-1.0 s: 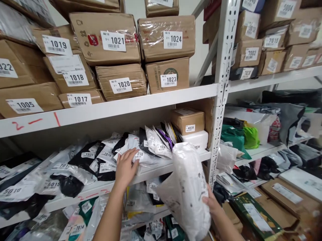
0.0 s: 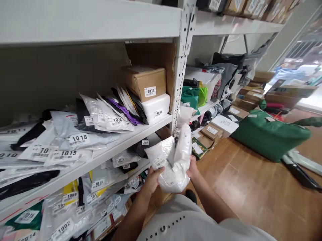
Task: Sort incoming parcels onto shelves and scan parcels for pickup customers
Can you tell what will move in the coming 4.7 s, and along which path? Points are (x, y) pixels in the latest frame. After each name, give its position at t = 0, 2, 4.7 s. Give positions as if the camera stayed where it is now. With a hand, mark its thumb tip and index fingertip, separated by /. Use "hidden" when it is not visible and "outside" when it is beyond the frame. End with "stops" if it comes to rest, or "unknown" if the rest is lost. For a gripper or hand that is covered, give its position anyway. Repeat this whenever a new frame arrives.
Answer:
large white plastic parcel: (172, 164) (201, 175) (211, 181)
left hand: (164, 169)/(161, 162) (203, 179)/(195, 173) (171, 176)/(171, 181)
right hand: (186, 156)/(179, 156) (204, 168)/(198, 166) (219, 179)/(212, 181)

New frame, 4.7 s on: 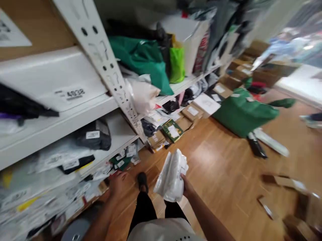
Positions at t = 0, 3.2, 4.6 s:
large white plastic parcel: (171, 176) (133, 146) (134, 146)
left hand: (126, 174)/(126, 178) (127, 155)/(127, 153) (124, 162)/(122, 153)
right hand: (179, 175)/(172, 175) (133, 144)/(134, 143) (132, 159)/(130, 151)

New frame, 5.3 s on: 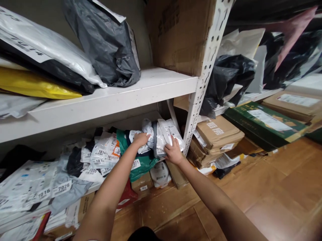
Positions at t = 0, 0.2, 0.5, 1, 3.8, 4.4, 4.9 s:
large white plastic parcel: (172, 134) (170, 134) (170, 134) (169, 135) (161, 140) (160, 138) (163, 139)
grey plastic mailer: (159, 141) (158, 138) (161, 139) (158, 140) (142, 146) stops
small pale grey labelled packet: (148, 131) (149, 134) (148, 138) (147, 135) (135, 142) stops
left hand: (151, 135)/(149, 140) (148, 137)/(147, 143) (148, 150)/(148, 150) (149, 138)/(147, 135) (65, 162)/(67, 157) (84, 173)/(80, 174) (85, 173)/(79, 173)
right hand: (163, 156)/(164, 150) (167, 153)/(168, 153) (172, 152)/(173, 156) (170, 154)/(171, 153) (153, 139)/(153, 142) (155, 139)/(155, 142) (157, 139)/(158, 141)

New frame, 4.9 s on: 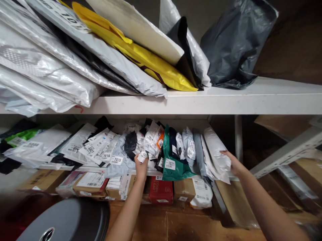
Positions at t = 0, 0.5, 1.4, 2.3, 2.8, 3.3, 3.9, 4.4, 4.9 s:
large white plastic parcel: (217, 154) (223, 161) (227, 161) stops
small white labelled packet: (143, 156) (148, 157) (151, 156) hidden hidden hidden hidden hidden hidden
bunch of small white and black mailers: (152, 139) (154, 138) (153, 136) (154, 137) (153, 138) (156, 137) (156, 138) (160, 140) (159, 139)
left hand: (146, 156)/(141, 153) (150, 157)/(144, 152) (149, 160)/(143, 152) (143, 143)/(143, 142) (142, 147)/(137, 136) (146, 133)/(146, 131) (154, 140)/(151, 142) (153, 140)/(147, 142) (155, 141)/(154, 135)
right hand: (222, 153)/(221, 155) (214, 148)/(221, 144) (137, 148)/(140, 137) (148, 142)/(151, 142) (151, 147)/(150, 140) (157, 143)/(154, 139) (156, 153)/(157, 141) (163, 153)/(162, 134) (158, 167)/(159, 150)

